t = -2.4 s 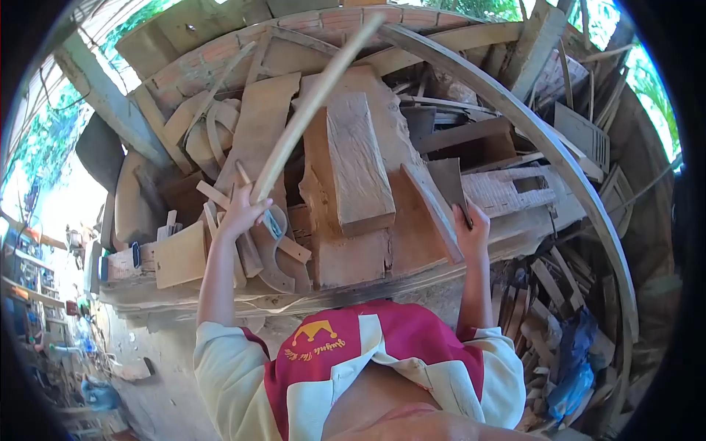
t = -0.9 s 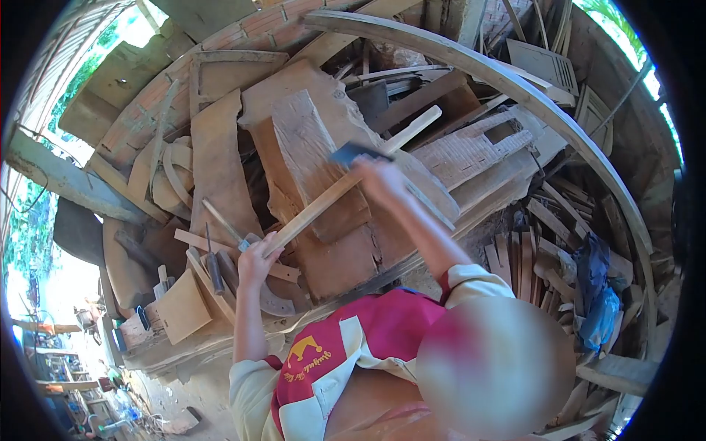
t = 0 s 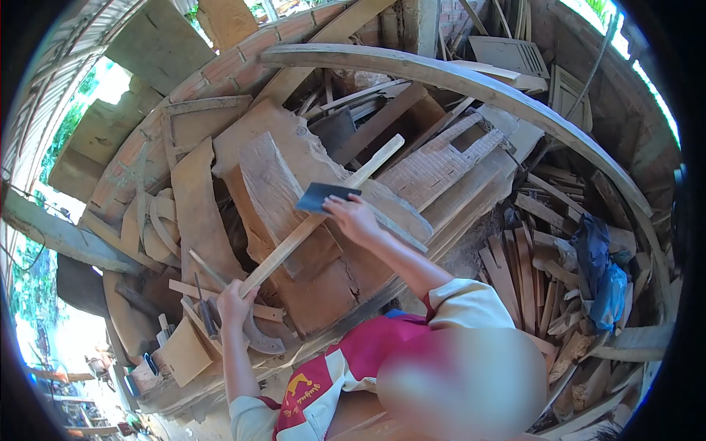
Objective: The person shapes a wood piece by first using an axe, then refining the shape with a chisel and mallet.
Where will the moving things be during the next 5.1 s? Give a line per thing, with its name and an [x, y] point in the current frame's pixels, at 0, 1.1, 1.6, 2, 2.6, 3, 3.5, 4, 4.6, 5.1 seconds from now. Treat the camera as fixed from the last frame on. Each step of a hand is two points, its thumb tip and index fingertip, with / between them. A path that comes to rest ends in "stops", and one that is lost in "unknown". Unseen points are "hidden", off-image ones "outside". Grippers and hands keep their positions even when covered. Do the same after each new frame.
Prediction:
long pale wooden strip: [322, 214] [315, 217] [317, 216] [321, 218] [328, 218] [326, 217] [324, 218] [322, 220] [316, 228] [319, 229]
dark rectangular metal scraper: [328, 198] [377, 129] [352, 165] [312, 211] [335, 198] [368, 154] [383, 142] [380, 143] [381, 151] [323, 212]
right hand: [334, 216]/[326, 206] [374, 142]/[374, 137] [355, 180]/[351, 172] [326, 226]/[314, 217] [346, 213]/[339, 202] [372, 171]/[370, 162] [384, 156]/[383, 149] [383, 157]/[381, 149] [380, 163]/[380, 152] [332, 229]/[327, 218]

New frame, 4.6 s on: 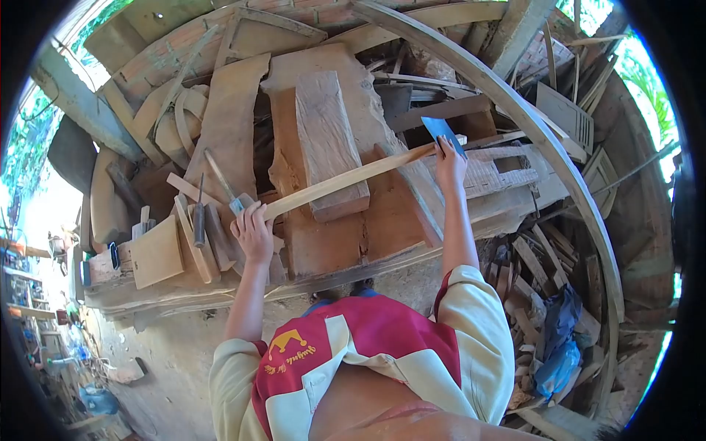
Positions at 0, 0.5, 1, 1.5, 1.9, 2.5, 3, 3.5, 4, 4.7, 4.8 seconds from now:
dark rectangular metal scraper: [442, 136] [372, 163] [448, 129] [446, 131] [375, 153] [383, 151] [406, 138] [446, 123] [445, 126] [367, 158] [388, 144]
left hand: [271, 217]/[262, 206] [278, 221]/[265, 212] [274, 221]/[267, 215] [278, 224]/[269, 219] [279, 225]/[271, 220] [281, 223]/[270, 221] [282, 223]/[271, 222] [283, 225]/[272, 223] [281, 224]/[271, 222] [300, 223]/[277, 223] [300, 225]/[275, 225]
right hand: [438, 145]/[440, 137] [373, 182]/[373, 170] [446, 140]/[448, 137] [446, 143]/[445, 136] [379, 162]/[377, 156] [390, 164]/[386, 159] [410, 153]/[403, 146] [448, 134]/[448, 130] [443, 133]/[445, 132] [379, 170]/[374, 159] [400, 158]/[394, 149]

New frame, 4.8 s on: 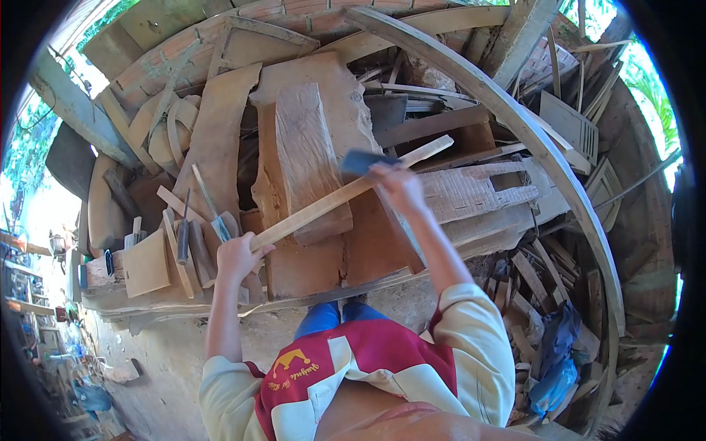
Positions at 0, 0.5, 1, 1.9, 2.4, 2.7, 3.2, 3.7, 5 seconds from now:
long pale wooden strip: [347, 192] [343, 195] [345, 194] [340, 194] [322, 167] [327, 164] [320, 169] stops
dark rectangular metal scraper: [370, 164] [352, 178] [391, 145] [317, 196] [367, 131] [360, 131] [326, 147] [382, 118] [364, 117]
left hand: [274, 250]/[252, 248] [273, 248]/[249, 250] [273, 246]/[250, 248] [275, 249]/[252, 250] [263, 220]/[242, 216] [266, 220]/[250, 216] stops
right hand: [382, 180]/[375, 169] [370, 190]/[364, 179] [395, 163]/[396, 155] [334, 214]/[325, 202] [376, 151]/[376, 135] [364, 148]/[362, 137] [333, 162]/[333, 154] [384, 128]/[384, 126] [364, 126]/[366, 127]

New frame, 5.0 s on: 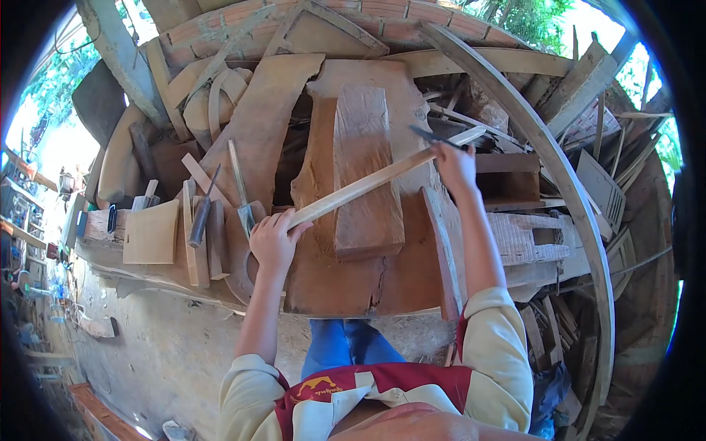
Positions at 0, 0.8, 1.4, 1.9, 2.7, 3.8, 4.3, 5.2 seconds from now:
long pale wooden strip: [382, 176] [388, 186] [387, 186] [387, 184] [391, 182] [382, 177] [260, 156] [227, 205]
dark rectangular metal scraper: [437, 139] [416, 159] [408, 161] [432, 153] [353, 197] [465, 168] [463, 180] [385, 176]
left hand: [308, 225]/[293, 211] [318, 244]/[293, 232] [318, 241]/[293, 237] [319, 242]/[295, 237] [314, 240]/[292, 236] [316, 247]/[293, 247] [250, 246]/[247, 268] [240, 284]/[234, 292]
right hand: [435, 148]/[435, 149] [421, 178]/[422, 171] [421, 179]/[418, 173] [434, 171]/[433, 168] [377, 213]/[364, 202] [472, 193]/[473, 191] [475, 210]/[473, 208] [404, 206]/[407, 201]

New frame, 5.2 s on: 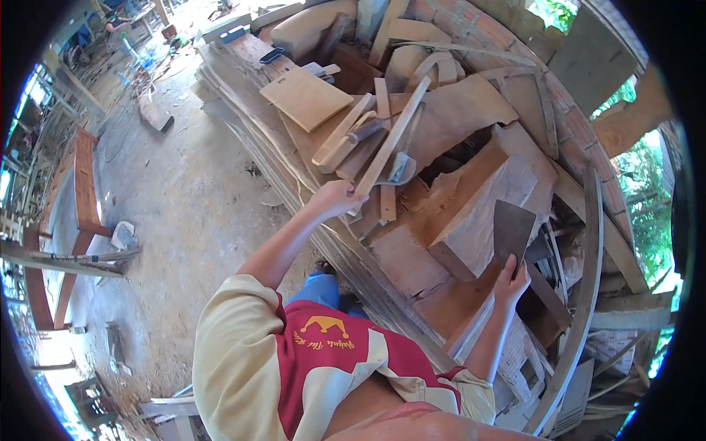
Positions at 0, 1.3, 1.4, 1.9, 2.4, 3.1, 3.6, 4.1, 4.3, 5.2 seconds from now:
dark rectangular metal scraper: [512, 232] [417, 108] [415, 108] [419, 118] stops
wooden cutting board with handle slot: [306, 98] [303, 98] [304, 100] [302, 97] [310, 74] [459, 221] [465, 233] [479, 240] [481, 249] [488, 245]
left hand: [365, 197]/[348, 196] [281, 101]/[285, 112] [281, 100]/[282, 113] [277, 88]/[279, 96] [266, 54]/[268, 60] [459, 167]/[458, 176] [464, 186]/[461, 191] [470, 199]/[469, 203] [470, 213]/[469, 222] [456, 223]/[444, 253]
right hand: [512, 256]/[512, 256] [411, 112]/[423, 116] [404, 116]/[420, 115] [424, 133]/[440, 122] [474, 180]/[489, 165] [510, 331]/[525, 324] [498, 335]/[511, 331] [512, 296]/[507, 292] [519, 288]/[512, 288] [528, 246]/[526, 245]

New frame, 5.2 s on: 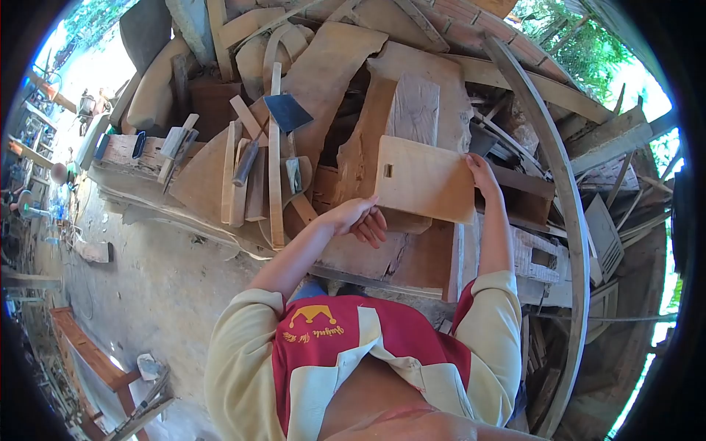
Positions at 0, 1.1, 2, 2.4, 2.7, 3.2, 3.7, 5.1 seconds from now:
chisel with dark wooden handle: [249, 157] [249, 157] [248, 159] [232, 156] [219, 130] [363, 145] [410, 126] [409, 108]
left hand: [375, 194]/[382, 227] [309, 179]/[318, 194] [252, 182]/[226, 167] [206, 164]/[207, 172] [169, 157]/[182, 160] [346, 111]/[335, 122] [441, 117]/[411, 111] [442, 105]/[424, 109]
right hand: [466, 156]/[464, 156] [403, 181]/[419, 152] [386, 193]/[405, 160] [385, 193]/[410, 160] stops

